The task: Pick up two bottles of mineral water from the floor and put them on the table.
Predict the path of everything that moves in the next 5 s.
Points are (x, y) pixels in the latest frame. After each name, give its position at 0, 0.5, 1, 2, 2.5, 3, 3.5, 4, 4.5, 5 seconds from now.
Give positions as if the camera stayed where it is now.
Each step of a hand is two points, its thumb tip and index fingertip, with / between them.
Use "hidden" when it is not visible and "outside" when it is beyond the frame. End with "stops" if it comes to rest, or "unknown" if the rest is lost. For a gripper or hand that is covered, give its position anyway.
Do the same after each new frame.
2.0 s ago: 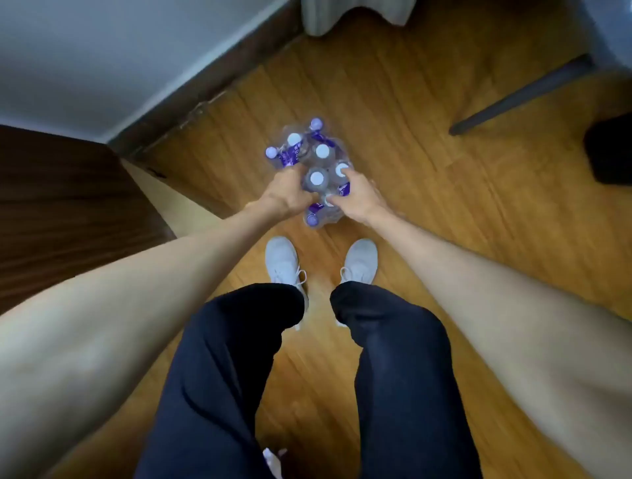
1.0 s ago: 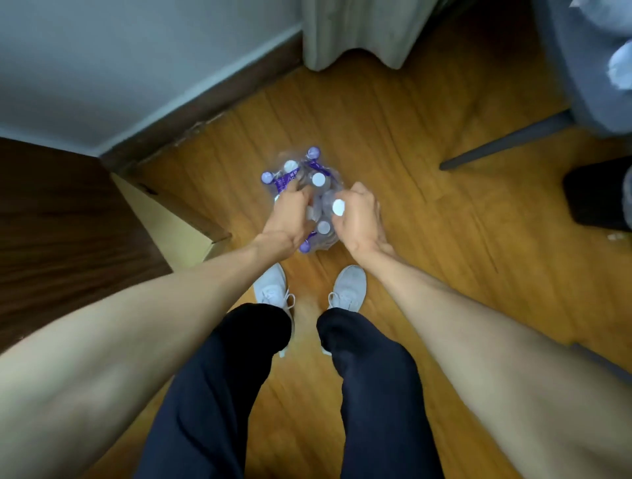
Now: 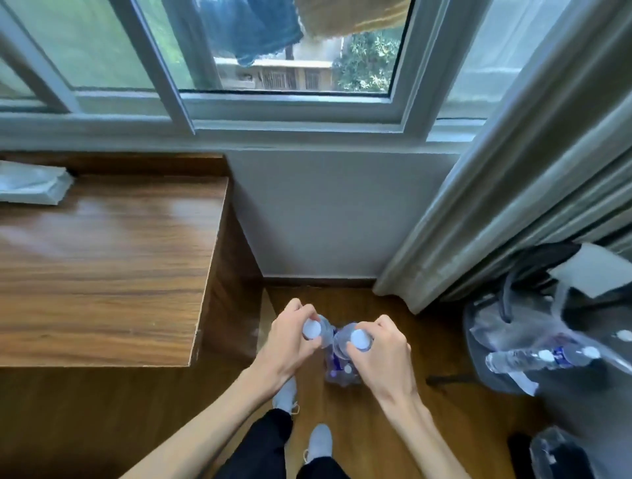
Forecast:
clear water bottle with white cap: (317, 333) (124, 428) outside outside outside outside outside outside outside outside
clear water bottle with white cap: (350, 343) (190, 412) outside outside outside outside outside outside outside outside
left hand: (324, 334)/(319, 326) (129, 430)/(120, 420) outside outside outside outside outside outside outside outside
right hand: (347, 339)/(353, 334) (146, 429)/(153, 403) outside outside outside outside outside outside outside outside

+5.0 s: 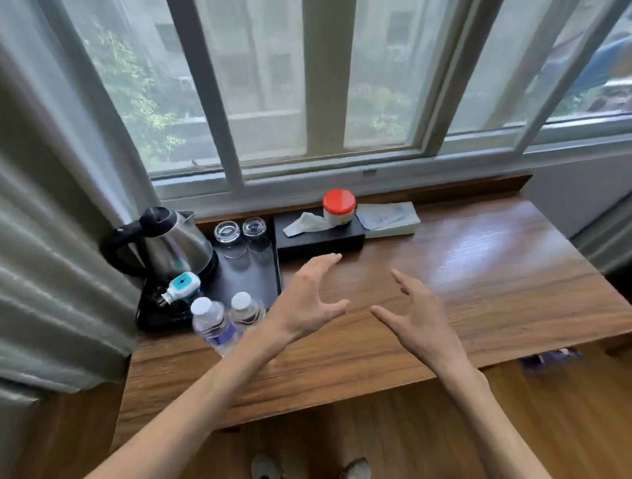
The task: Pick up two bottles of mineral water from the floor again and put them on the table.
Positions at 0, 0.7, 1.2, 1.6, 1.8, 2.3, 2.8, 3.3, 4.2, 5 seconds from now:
clear water bottle with white cap: hidden hidden (554, 335) (554, 335) (554, 335) (554, 335) (554, 335) (555, 335) (567, 334) outside
clear water bottle with white cap: hidden hidden (562, 356) (562, 356) (562, 356) (562, 356) (562, 356) (561, 355) (578, 348) outside
left hand: (349, 302)/(341, 255) (554, 317)/(545, 281) outside outside outside outside (603, 328)/(595, 322) (563, 336)/(556, 328) (581, 335)/(577, 331) outside
right hand: (370, 308)/(392, 264) (588, 343)/(612, 324) outside outside outside outside (613, 341)/(608, 333) (565, 351)/(563, 349) (586, 346)/(583, 341) outside

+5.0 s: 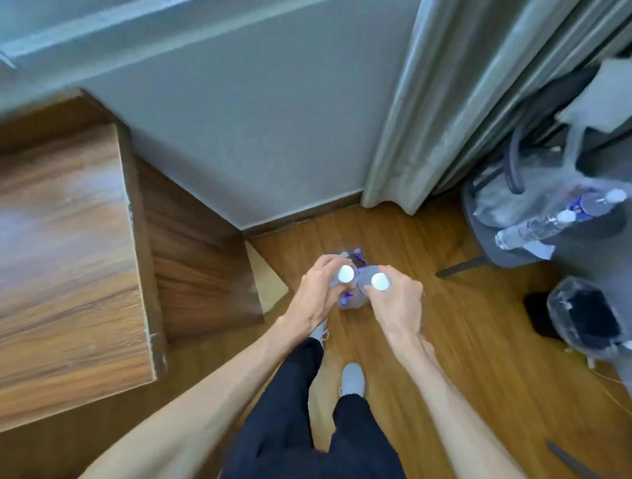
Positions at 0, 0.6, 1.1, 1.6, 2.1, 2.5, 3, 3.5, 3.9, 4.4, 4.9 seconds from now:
clear water bottle with white cap: (343, 277) (258, 398) outside outside outside outside outside outside outside outside outside
clear water bottle with white cap: (372, 281) (289, 394) outside outside outside outside outside outside outside outside outside
left hand: (353, 285)/(351, 267) (259, 423)/(245, 394) outside outside outside outside outside outside outside outside outside
right hand: (370, 283)/(372, 278) (277, 411)/(278, 388) outside outside outside outside outside outside outside outside outside

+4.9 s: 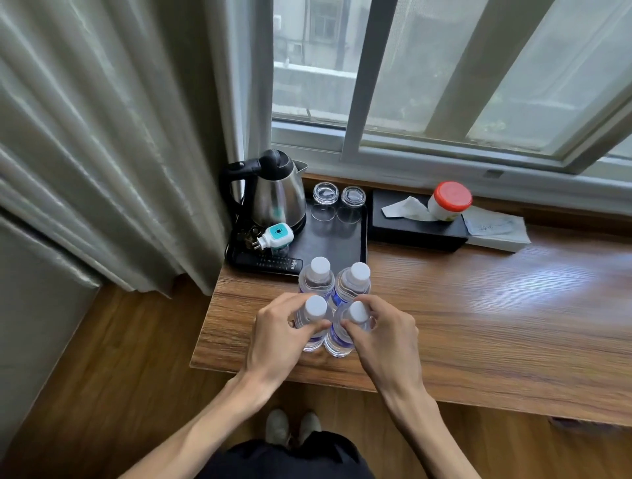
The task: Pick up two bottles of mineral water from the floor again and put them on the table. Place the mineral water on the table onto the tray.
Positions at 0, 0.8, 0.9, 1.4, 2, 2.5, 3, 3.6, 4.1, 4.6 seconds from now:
clear water bottle with white cap: (314, 322) (321, 324) (321, 324) (322, 328) (266, 297) (310, 193) (350, 170) (343, 174) (340, 174) (346, 170)
clear water bottle with white cap: (347, 329) (360, 331) (361, 332) (363, 334) (401, 332) (425, 212) (378, 177) (370, 174) (368, 174) (376, 167)
left hand: (332, 323)/(319, 293) (332, 348)/(301, 300) (334, 351)/(306, 307) (332, 344)/(308, 309) (283, 322)/(262, 290) (304, 239)/(286, 211) (348, 211)/(330, 191) (346, 210)/(324, 197) (348, 207)/(325, 193) (296, 218)/(298, 202)
right hand: (346, 322)/(353, 307) (336, 352)/(367, 312) (333, 351)/(362, 313) (330, 342)/(358, 313) (372, 345)/(397, 324) (388, 249)/(408, 230) (347, 215)/(363, 201) (341, 208)/(359, 194) (340, 207)/(359, 189) (372, 228)/(380, 209)

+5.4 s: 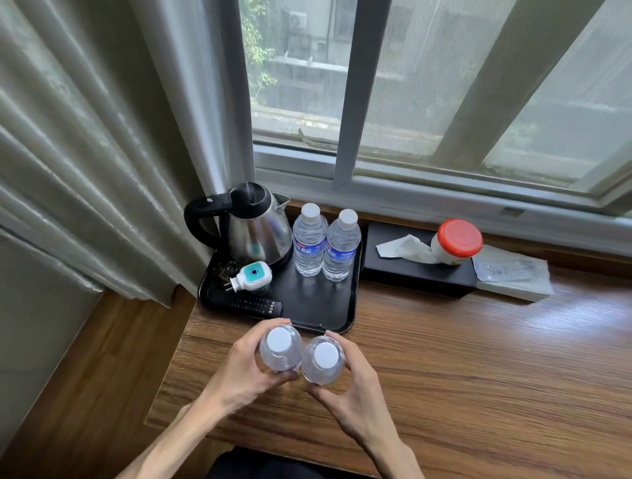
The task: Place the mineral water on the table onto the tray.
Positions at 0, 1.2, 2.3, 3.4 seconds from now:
clear water bottle with white cap: (280, 349) (300, 275) (300, 265) (301, 266)
clear water bottle with white cap: (323, 360) (335, 280) (335, 271) (334, 273)
left hand: (301, 376)/(291, 322) (318, 289)/(301, 258) (321, 277)/(296, 249) (312, 284)/(294, 249)
right hand: (303, 385)/(324, 333) (315, 289)/(338, 261) (316, 278)/(343, 254) (318, 284)/(345, 255)

